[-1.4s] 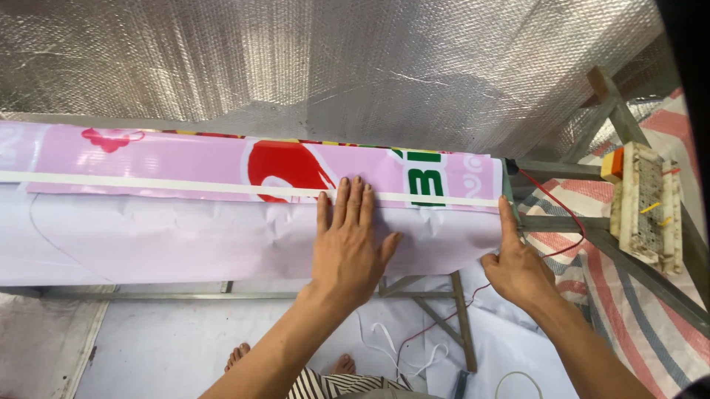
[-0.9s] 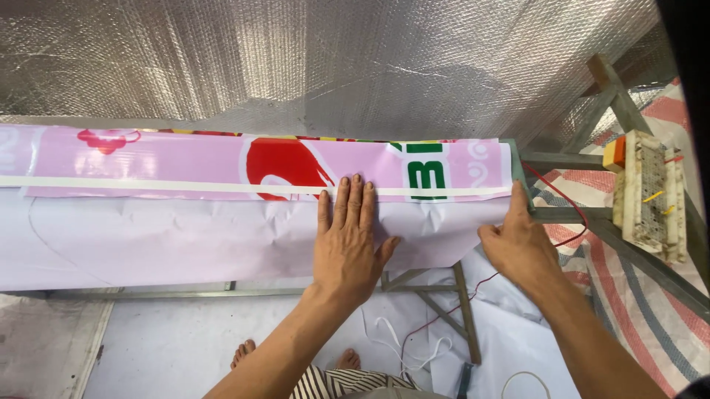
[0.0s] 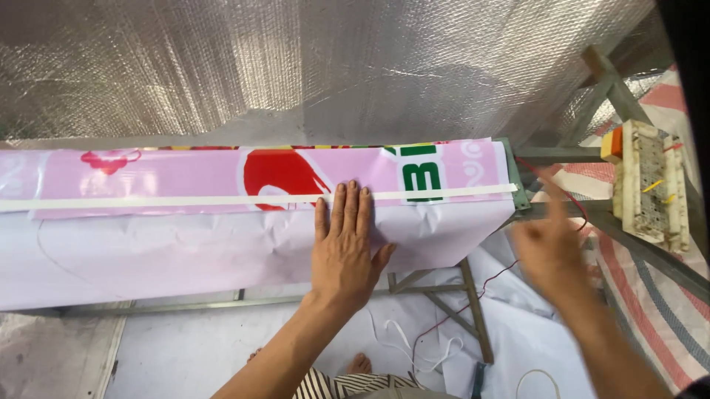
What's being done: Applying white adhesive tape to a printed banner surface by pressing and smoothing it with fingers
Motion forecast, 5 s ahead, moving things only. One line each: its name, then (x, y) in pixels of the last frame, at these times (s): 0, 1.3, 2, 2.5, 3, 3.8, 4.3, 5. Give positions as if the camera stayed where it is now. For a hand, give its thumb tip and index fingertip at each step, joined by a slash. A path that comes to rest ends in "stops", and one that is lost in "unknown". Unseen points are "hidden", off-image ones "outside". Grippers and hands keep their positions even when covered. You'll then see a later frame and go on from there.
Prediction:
left hand: (394, 244)/(366, 189) (394, 246)/(383, 191) (417, 243)/(407, 197) (409, 230)/(408, 193) (409, 232)/(408, 193) stops
right hand: (522, 231)/(540, 177) (500, 239)/(505, 181) (462, 243)/(469, 198) (520, 202)/(514, 203) (514, 193)/(517, 189) (503, 164)/(520, 170) (498, 178)/(501, 181) (505, 203)/(524, 185)

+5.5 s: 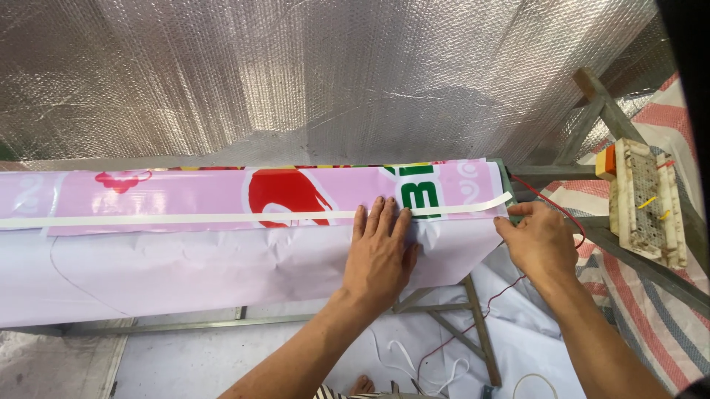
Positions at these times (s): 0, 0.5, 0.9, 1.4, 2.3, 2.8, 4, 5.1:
left hand: (415, 247)/(408, 212) (415, 249)/(409, 214) (415, 247)/(408, 213) (416, 249)/(408, 211) (417, 250)/(417, 210) (428, 268)/(428, 220) (437, 279)/(432, 223) (431, 277)/(431, 222)
right hand: (501, 220)/(513, 216) (507, 216)/(514, 216) (500, 221)/(500, 215) (500, 220)/(505, 210) (503, 217)/(503, 216) (498, 222)/(501, 220) (505, 206)/(507, 212) (508, 212)/(510, 216)

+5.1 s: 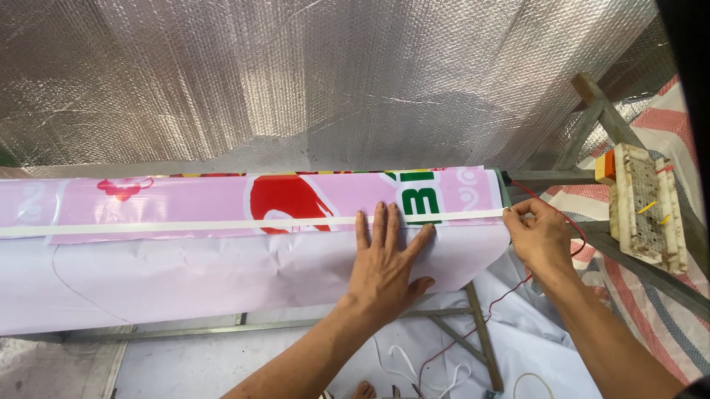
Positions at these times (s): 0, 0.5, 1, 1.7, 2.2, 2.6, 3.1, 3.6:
left hand: (431, 281)/(431, 226) (435, 275)/(418, 218) (439, 284)/(430, 219) (443, 287)/(438, 217) (442, 285)/(438, 218) (436, 288)/(435, 220) (432, 285)/(407, 213) (429, 285)/(409, 212)
right hand: (508, 215)/(509, 220) (508, 214)/(510, 219) (505, 213)/(511, 216) (458, 272)/(446, 208) (490, 271)/(480, 209) (505, 263)/(500, 212) (498, 268)/(503, 212) (509, 236)/(514, 201)

